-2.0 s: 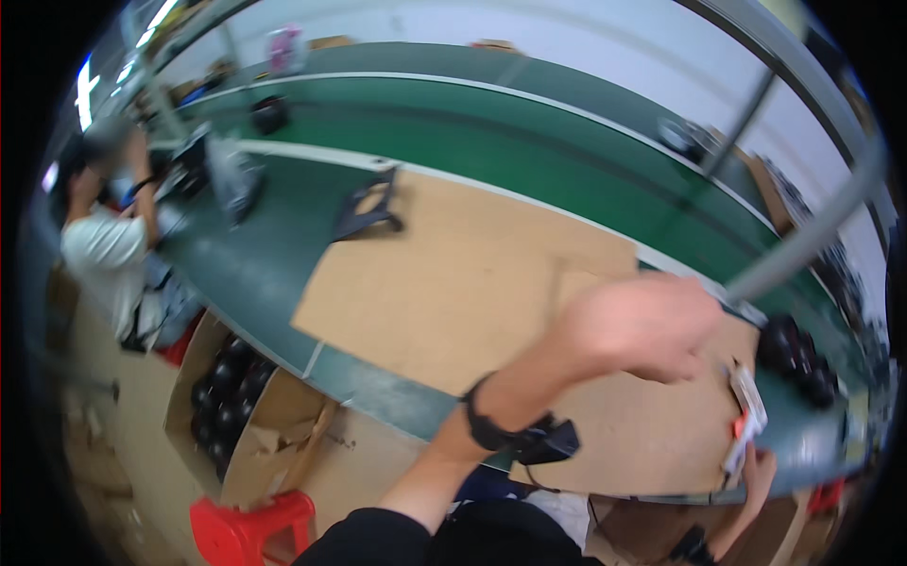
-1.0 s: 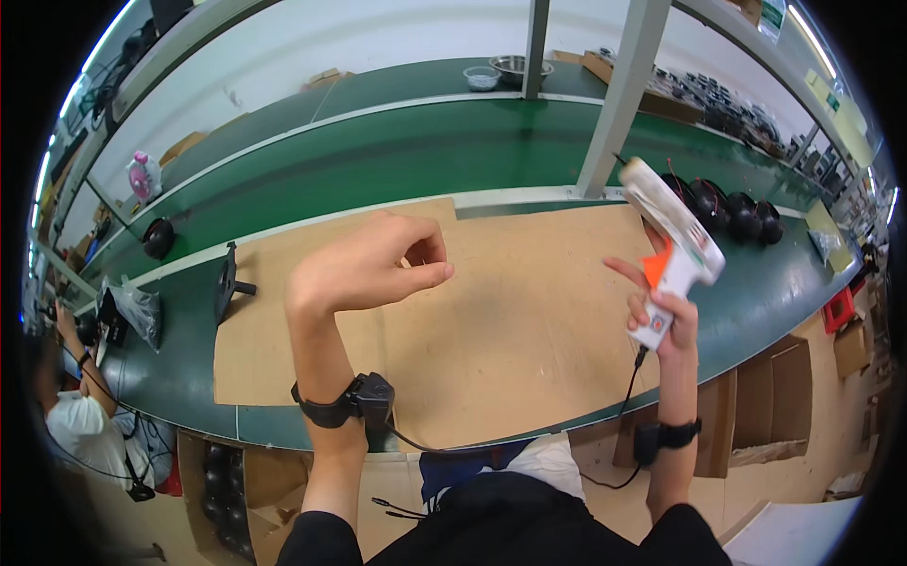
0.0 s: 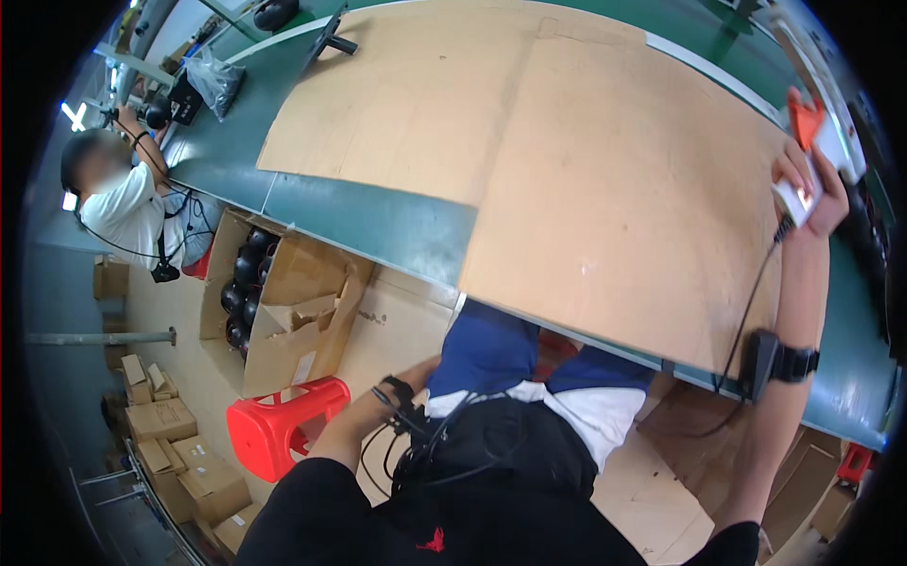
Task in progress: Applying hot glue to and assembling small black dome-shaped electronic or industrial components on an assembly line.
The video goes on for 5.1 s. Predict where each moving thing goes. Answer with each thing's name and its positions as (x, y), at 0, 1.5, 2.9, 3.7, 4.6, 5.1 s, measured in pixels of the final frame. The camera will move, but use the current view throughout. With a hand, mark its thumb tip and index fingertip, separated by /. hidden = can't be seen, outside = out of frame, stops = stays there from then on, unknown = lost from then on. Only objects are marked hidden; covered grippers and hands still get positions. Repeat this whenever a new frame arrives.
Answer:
white glue gun with orange trigger: (825, 113) (831, 180) (822, 378) (794, 338) (795, 351) (800, 376)
black dome housing with red wires: (275, 13) (300, 13) (654, 203) (613, 191) (611, 202) (596, 143)
left hand: (442, 369)/(443, 385) (306, 14)/(288, 6) (582, 181)/(599, 173) (514, 367)/(518, 324) (529, 374)/(521, 343) (569, 296)/(575, 246)
right hand: (814, 158)/(798, 102) (821, 236)/(812, 199) (795, 454)/(776, 430) (793, 397)/(774, 392) (775, 424)/(764, 385) (784, 459)/(781, 406)

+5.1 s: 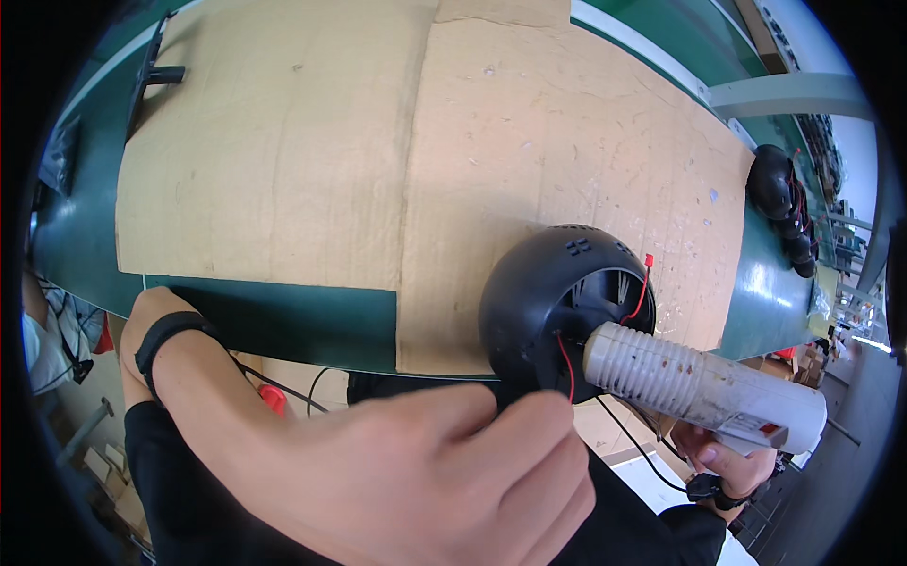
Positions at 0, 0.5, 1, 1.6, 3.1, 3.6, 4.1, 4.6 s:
white glue gun with orange trigger: (711, 391) (707, 388) (711, 390) (710, 390) (692, 399) (719, 388) (721, 397) (714, 414)
black dome housing with red wires: (565, 311) (575, 334) (580, 332) (580, 334) (607, 332) (641, 337) (578, 310) (571, 311)
left hand: (544, 467)/(550, 446) (568, 273)/(582, 270) (561, 270)/(575, 267) (551, 277)/(565, 272) (572, 283)/(633, 242) (536, 361)/(558, 331) (529, 485)/(559, 441) (539, 479)/(567, 442)
right hand: (698, 455)/(696, 405) (696, 459)/(694, 406) (700, 448)/(697, 423) (695, 452)/(689, 417) (684, 459)/(675, 380) (702, 447)/(706, 379) (705, 456)/(709, 406) (694, 476)/(716, 415)

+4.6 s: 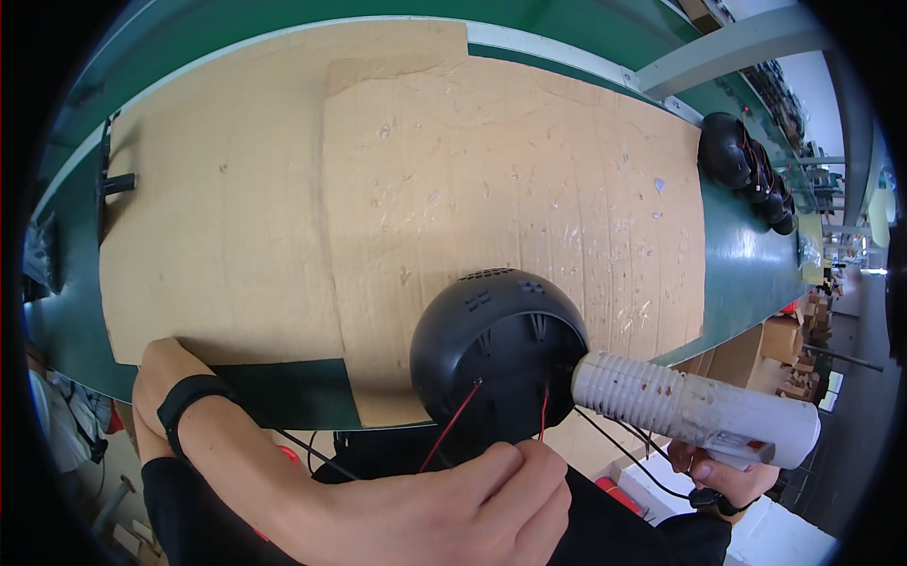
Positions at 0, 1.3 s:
left hand: (496, 512)/(513, 477) (535, 491)/(524, 470)
right hand: (689, 479)/(705, 411) (683, 486)/(697, 438)

